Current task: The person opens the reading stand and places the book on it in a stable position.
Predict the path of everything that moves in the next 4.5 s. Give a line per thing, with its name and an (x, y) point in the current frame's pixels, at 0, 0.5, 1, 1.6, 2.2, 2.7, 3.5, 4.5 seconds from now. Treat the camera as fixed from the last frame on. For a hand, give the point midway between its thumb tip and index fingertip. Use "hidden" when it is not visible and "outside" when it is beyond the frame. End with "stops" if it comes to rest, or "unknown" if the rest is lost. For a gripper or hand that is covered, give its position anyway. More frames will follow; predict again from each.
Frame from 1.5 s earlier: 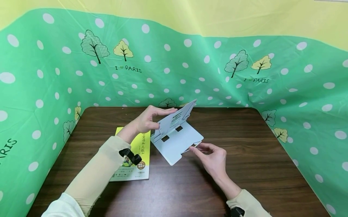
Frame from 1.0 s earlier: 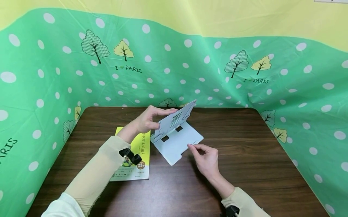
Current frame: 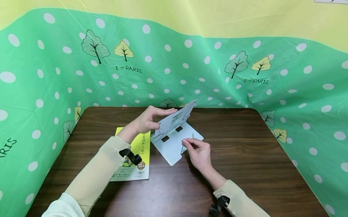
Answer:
left hand: (172, 118) (175, 121) (179, 126) (182, 131) (186, 138) (188, 141) (189, 144) (186, 135)

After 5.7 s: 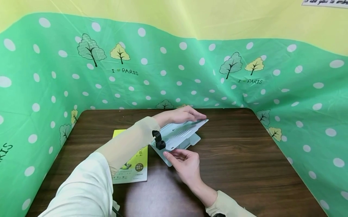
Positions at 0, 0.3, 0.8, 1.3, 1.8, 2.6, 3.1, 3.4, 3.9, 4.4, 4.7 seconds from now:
light blue folding reading stand: (178, 135) (178, 135) (178, 136) (179, 137) (179, 138) (181, 141) (183, 143) (184, 144) (186, 144) stops
left hand: (208, 119) (209, 120) (209, 120) (210, 122) (209, 121) (206, 118) (201, 116) (198, 116) (191, 116) (185, 117) (182, 118)
right hand: (171, 154) (172, 152) (174, 153) (178, 156) (181, 158) (191, 161) (202, 161) (206, 160) (214, 155) (218, 149) (220, 145)

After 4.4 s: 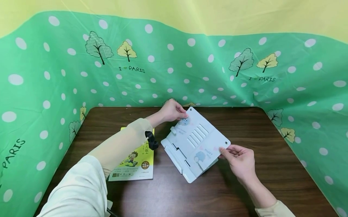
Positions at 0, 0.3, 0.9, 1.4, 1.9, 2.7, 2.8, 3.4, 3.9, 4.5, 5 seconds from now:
left hand: (192, 116) (189, 117) (186, 119) (183, 121) (180, 123) (179, 126) (179, 127) (179, 127) (179, 127) (176, 126) (161, 125)
right hand: (226, 150) (228, 146) (228, 140) (228, 135) (227, 131) (225, 125) (225, 125) (225, 125) (225, 125) (229, 125) (225, 125)

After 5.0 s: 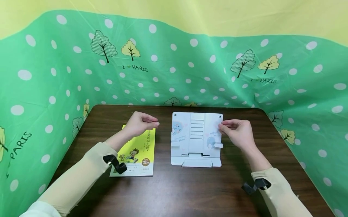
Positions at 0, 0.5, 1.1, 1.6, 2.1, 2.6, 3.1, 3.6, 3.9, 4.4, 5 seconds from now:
yellow children's book: (134, 149) (134, 149) (134, 149) (134, 149) (134, 150) (132, 153) (131, 154) (130, 154) (130, 152) (130, 148) (133, 141)
left hand: (163, 124) (146, 128) (126, 132) (119, 140) (121, 144) (120, 145) (120, 147) (119, 147) (118, 144) (117, 140) (118, 135)
right hand: (225, 125) (209, 130) (177, 144) (158, 154) (157, 151) (154, 154) (153, 154) (152, 153) (151, 151) (152, 147) (157, 140)

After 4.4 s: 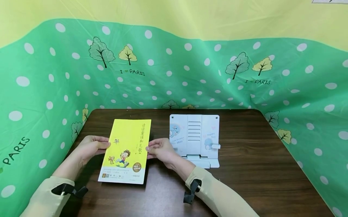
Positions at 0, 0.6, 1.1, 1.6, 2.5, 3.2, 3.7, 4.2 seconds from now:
yellow children's book: (127, 150) (130, 143) (136, 139) (142, 134) (155, 128) (165, 126) (174, 122) (182, 119)
left hand: (116, 143) (117, 137) (119, 134) (124, 131) (138, 126) (149, 123) (158, 119) (166, 116)
right hand: (150, 149) (154, 142) (161, 136) (168, 131) (182, 125) (192, 123) (200, 120) (208, 118)

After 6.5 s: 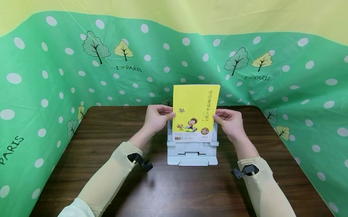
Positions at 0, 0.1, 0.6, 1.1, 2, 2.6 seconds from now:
yellow children's book: (194, 114) (194, 115) (193, 120) (192, 128) stops
left hand: (180, 112) (180, 113) (179, 117) (178, 124) (178, 127) (179, 127)
right hand: (219, 113) (219, 114) (218, 119) (217, 125) stops

